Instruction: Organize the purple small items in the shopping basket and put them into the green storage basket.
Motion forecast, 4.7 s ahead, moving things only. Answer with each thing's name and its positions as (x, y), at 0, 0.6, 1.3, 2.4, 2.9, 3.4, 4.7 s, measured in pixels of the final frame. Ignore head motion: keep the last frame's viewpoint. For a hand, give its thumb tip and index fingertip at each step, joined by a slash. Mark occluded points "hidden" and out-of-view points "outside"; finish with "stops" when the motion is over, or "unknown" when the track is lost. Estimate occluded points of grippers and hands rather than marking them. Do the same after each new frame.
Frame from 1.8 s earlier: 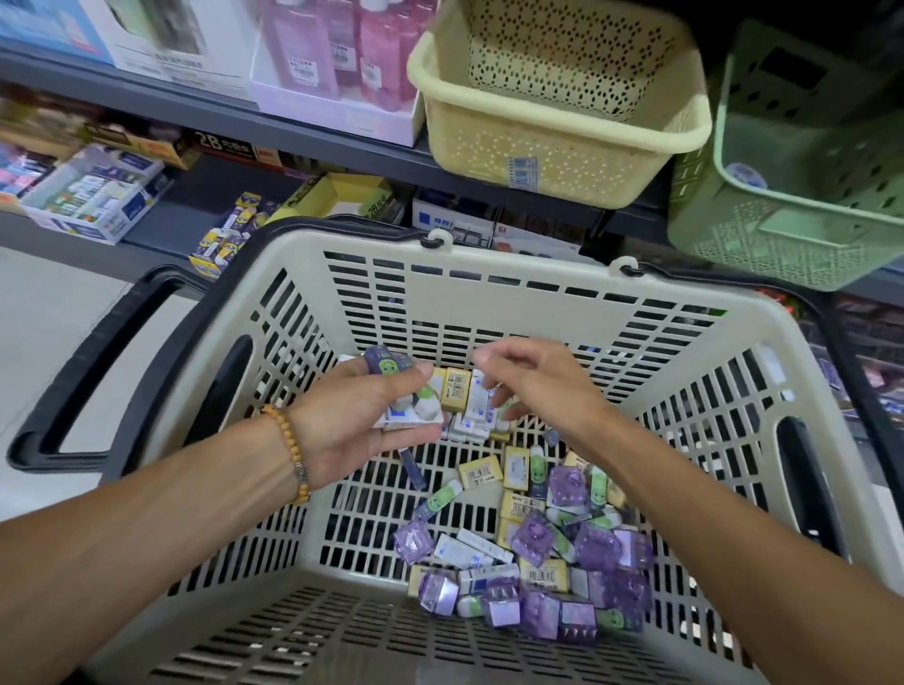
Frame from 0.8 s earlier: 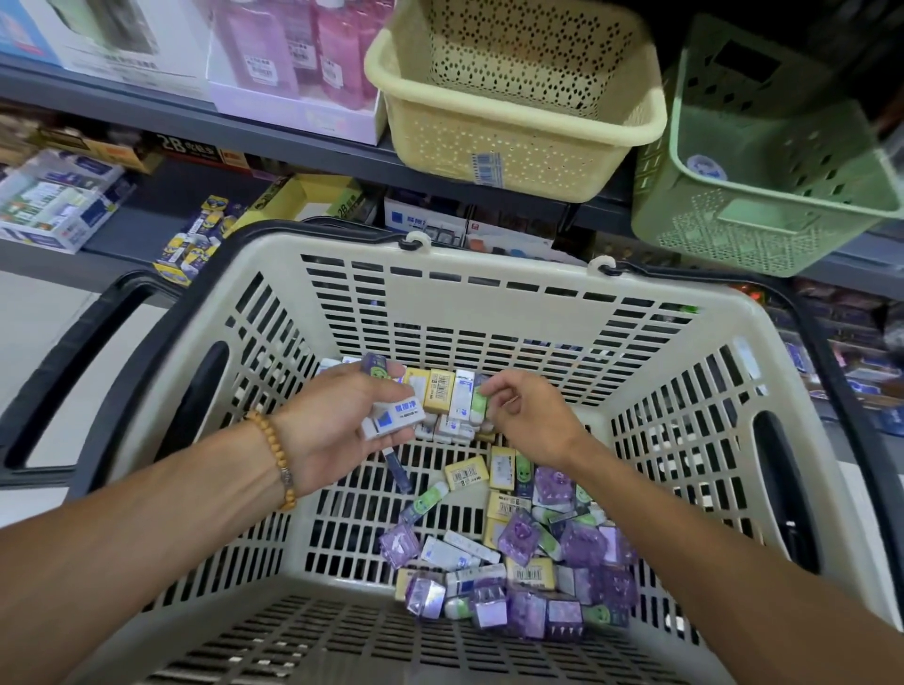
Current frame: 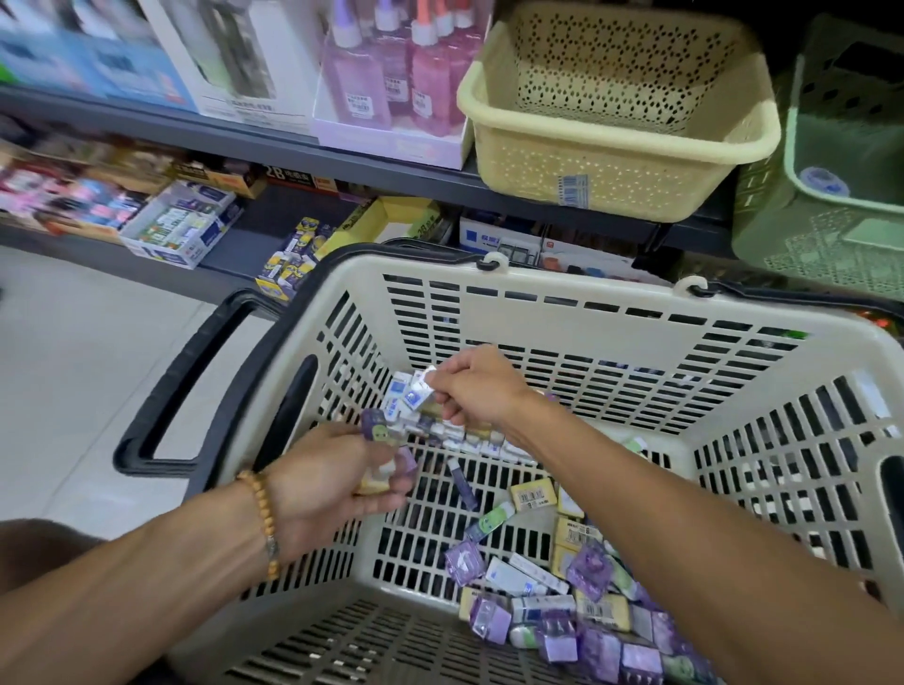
white eraser with blue label: (418, 390) (393, 380) stops
green and navy eraser: (376, 427) (429, 397) (412, 383) stops
yellow eraser: (374, 480) (380, 431) (549, 471) (563, 453) (561, 448) (511, 414) (420, 392)
green and navy eraser: (525, 637) (525, 637) (525, 637) hidden (521, 631) (475, 490) (451, 399)
yellow eraser: (469, 605) (469, 605) (469, 605) hidden hidden (436, 573) (394, 491)
white eraser with blue label: hidden hidden hidden hidden hidden (410, 562) (370, 496)
purple pencil sharpener: (465, 562) (465, 562) (465, 562) (433, 599) hidden hidden hidden
purple pencil sharpener: (490, 619) (490, 619) (490, 619) hidden hidden (398, 582) hidden
left hand: (396, 455)/(406, 458) (386, 430)/(389, 422) (517, 536)/(517, 495) (529, 650)/(547, 601) (511, 633)/(553, 619) (480, 505)/(493, 463) (406, 412)/(396, 417)
right hand: (431, 382)/(428, 391) (431, 385)/(429, 395) (557, 449)/(555, 457) (563, 430)/(563, 437) (562, 427)/(562, 430) (524, 398)/(518, 405) (464, 382)/(458, 378)

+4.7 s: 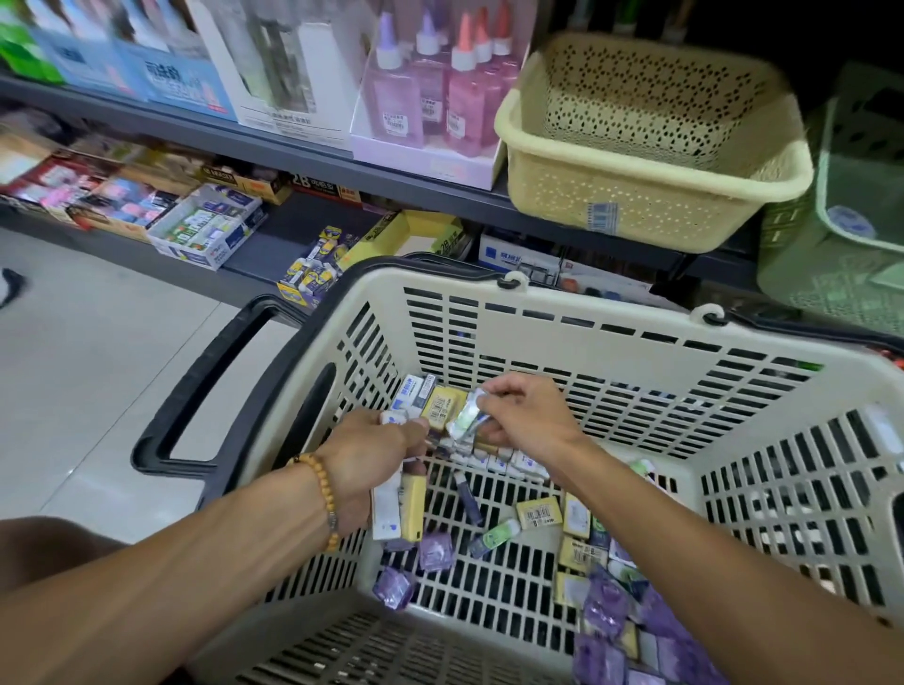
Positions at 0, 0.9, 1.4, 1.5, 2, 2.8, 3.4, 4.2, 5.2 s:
green and navy eraser: (468, 415) (480, 421) (497, 424) (484, 412) stops
yellow eraser: (412, 506) (418, 469) (425, 462) (428, 460) (467, 433) (506, 423) stops
white eraser with blue label: (386, 508) (395, 476) (403, 472) (406, 470) (442, 469) (458, 432) (525, 431) stops
white eraser with blue label: hidden hidden hidden hidden (413, 389) (428, 356) (480, 406) (548, 441) (563, 443)
white eraser with blue label: hidden hidden hidden hidden hidden hidden (454, 415) (509, 466) (652, 433)
left hand: (425, 427)/(416, 430) (412, 400)/(398, 398) (413, 389)/(408, 397) (415, 384)/(410, 396) (447, 401)/(455, 409) (456, 357)/(462, 364) (486, 419)/(480, 416) (503, 433)/(507, 441) (579, 634)/(614, 563)
right hand: (480, 399)/(474, 394) (489, 412)/(497, 420) (509, 412)/(510, 422) (503, 417)/(498, 415) (461, 432)/(463, 434) (460, 437)/(459, 456) (536, 432)/(536, 427) (561, 426)/(556, 437) (658, 427)/(661, 436)

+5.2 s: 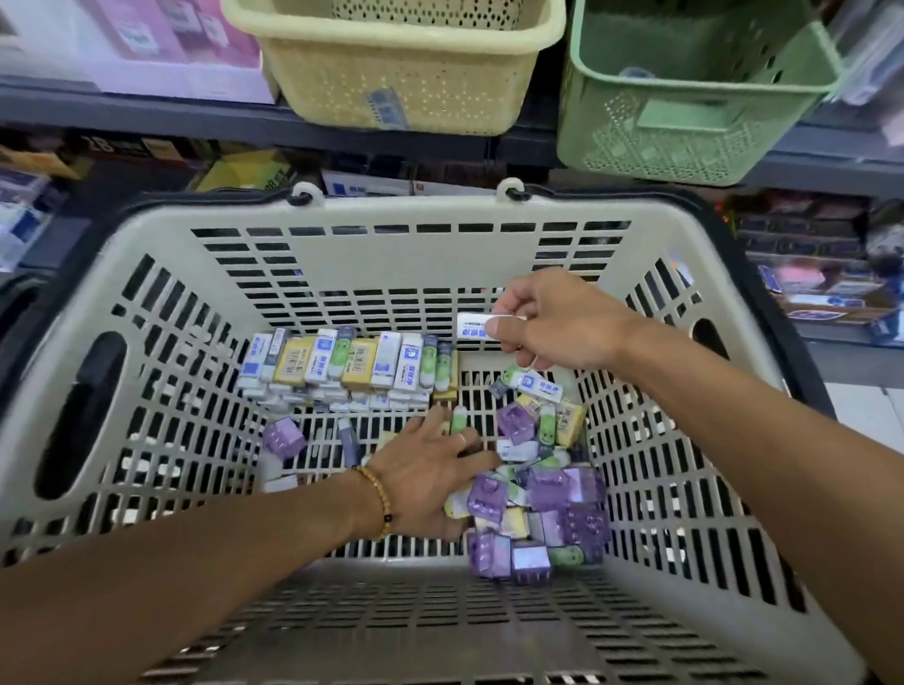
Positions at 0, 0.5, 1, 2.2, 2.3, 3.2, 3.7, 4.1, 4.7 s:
white eraser with blue label: (480, 326) (467, 327) (267, 351) (241, 349) stops
yellow eraser: hidden hidden (34, 373) (221, 394) (226, 387) (286, 342) stops
yellow eraser: hidden hidden (50, 436) (206, 450) (209, 440) (223, 391) (307, 356) (317, 342) (317, 342)
yellow eraser: hidden hidden (98, 471) hidden hidden (171, 350) (223, 358) (273, 375) (386, 370)
left hand: (466, 533)/(493, 461) (438, 512)/(431, 469) (14, 365)/(118, 378) (221, 389)/(216, 379) (226, 384)/(221, 371) (219, 353)/(224, 349) (219, 336)/(228, 337) (258, 373)/(255, 362) (343, 524)/(390, 442)
right hand: (487, 319)/(492, 328) (465, 321)/(475, 330) (266, 332)/(280, 349) (284, 337)/(279, 340) (257, 323)/(254, 339) (312, 340)/(292, 328) (311, 355)/(310, 369) (325, 335)/(315, 343) (394, 374)/(392, 374)

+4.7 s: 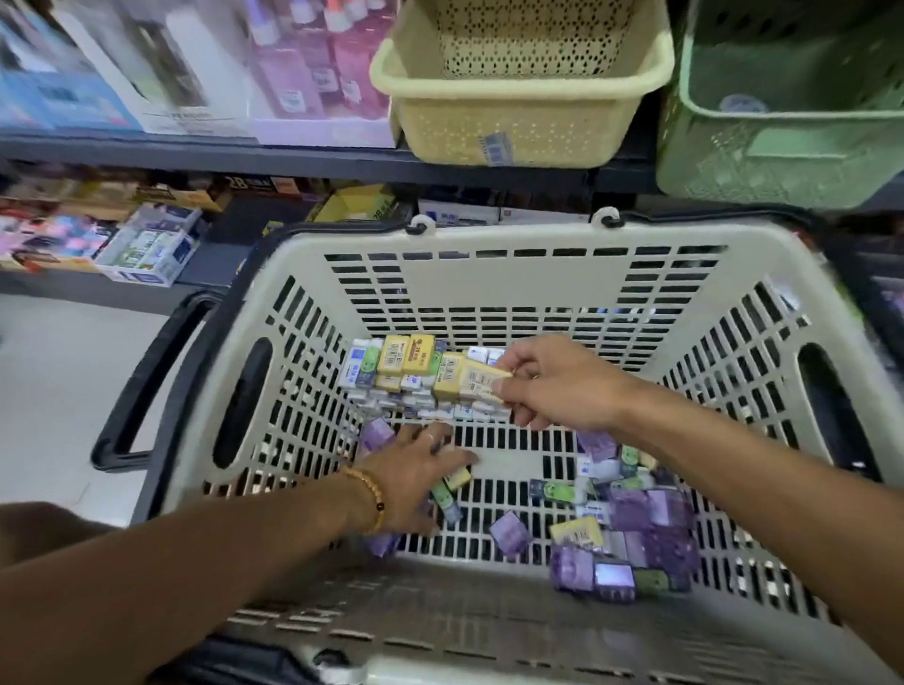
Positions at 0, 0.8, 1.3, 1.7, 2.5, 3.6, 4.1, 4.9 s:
yellow eraser: (483, 381) (449, 362) stops
yellow eraser: (456, 476) (381, 420) (400, 363) (467, 366) stops
green and navy eraser: (445, 501) (397, 441) (411, 382) (489, 378) (484, 362) (505, 369) stops
green and navy eraser: hidden hidden hidden hidden (421, 358) (621, 325) (606, 340) (595, 340)
left hand: (433, 523)/(476, 450) (409, 456)/(401, 391) (438, 387)/(421, 346) (367, 350)/(391, 335) (428, 382)/(425, 336) (598, 533)/(620, 456) (579, 560)/(627, 485) (554, 497)/(592, 482)
right hand: (491, 385)/(489, 385) (450, 352)/(460, 369) (410, 356)/(410, 375) (474, 363)/(478, 372) (481, 327)/(475, 347) (617, 295)/(623, 315) (604, 308)/(605, 325) (593, 312)/(596, 329)

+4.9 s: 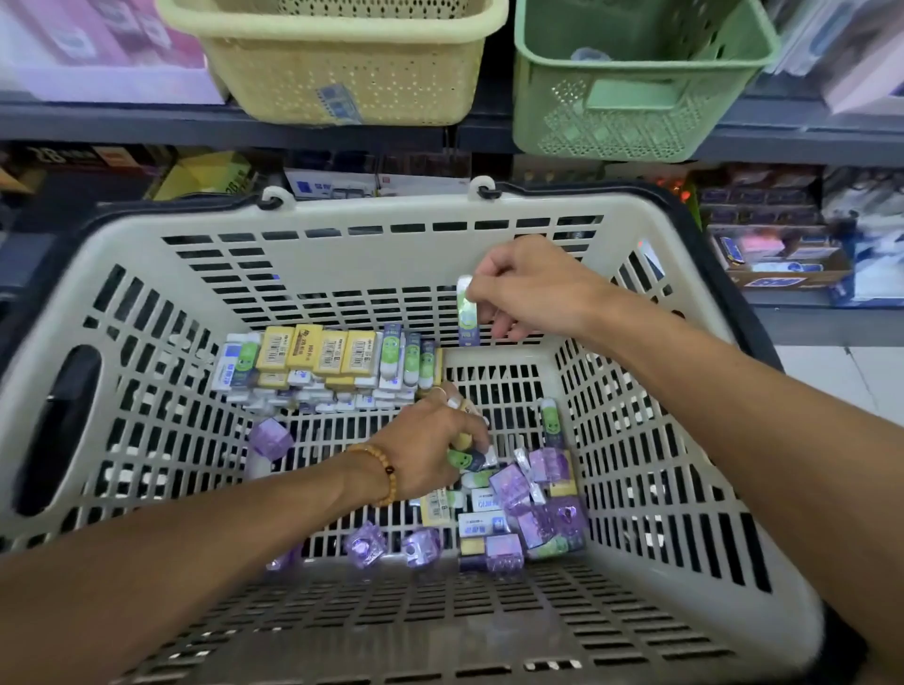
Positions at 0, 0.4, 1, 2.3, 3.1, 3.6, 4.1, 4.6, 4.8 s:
green and navy eraser: (468, 311) (398, 317) (219, 351) (219, 351) hidden hidden hidden hidden hidden
green and navy eraser: (465, 459) (302, 437) (197, 404) (177, 401) (161, 377) (216, 400) (237, 398) (311, 341) (311, 340)
yellow eraser: hidden (273, 418) (159, 408) (135, 413) (127, 394) (181, 407) (206, 395) (252, 390) (271, 388)
left hand: (452, 471)/(487, 450) (310, 478)/(320, 427) (204, 443)/(188, 377) (184, 423)/(147, 369) (170, 391)/(135, 338) (223, 413)/(200, 372) (248, 400)/(223, 365) (217, 391)/(203, 359) (236, 389)/(238, 368)
right hand: (464, 282)/(469, 299) (405, 303)/(401, 314) (219, 333)/(222, 359) (261, 332)/(261, 323) (201, 381)/(199, 421) (280, 331)/(280, 344) (212, 374)/(220, 395) (311, 332)/(300, 338) (244, 334)/(253, 354)

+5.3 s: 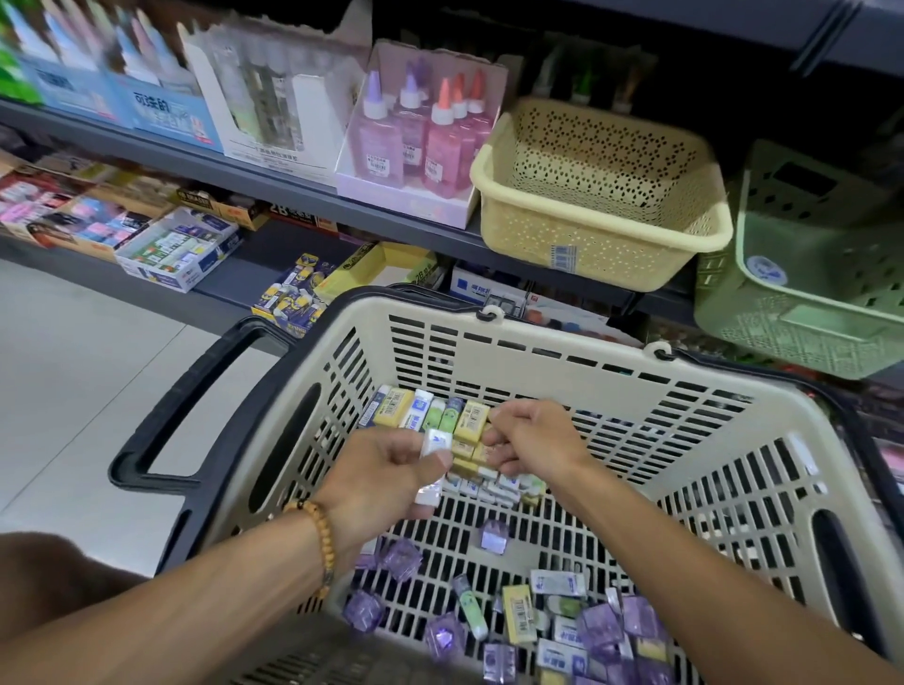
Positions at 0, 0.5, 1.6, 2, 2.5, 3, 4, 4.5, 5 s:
white eraser with blue label: (432, 466) (595, 488) (602, 445) (602, 445) (590, 436) (509, 433) (492, 426) stops
bunch of assorted erasers: hidden hidden (611, 684) outside (544, 574) (484, 501) (441, 458) (366, 472) (380, 423)
left hand: (450, 457)/(456, 463) (532, 619)/(551, 549) outside/(604, 650) outside/(620, 650) (550, 628)/(553, 567) (505, 533)/(511, 493) (469, 463)/(466, 436) (390, 471)/(393, 457) (387, 395)/(395, 402)
right hand: (491, 415)/(481, 424) (602, 481)/(605, 486) (627, 445)/(623, 447) (624, 446)/(621, 447) (608, 423)/(605, 437) (527, 416)/(518, 435) (532, 414)/(522, 432) (406, 390)/(413, 402) (413, 448)/(404, 477)

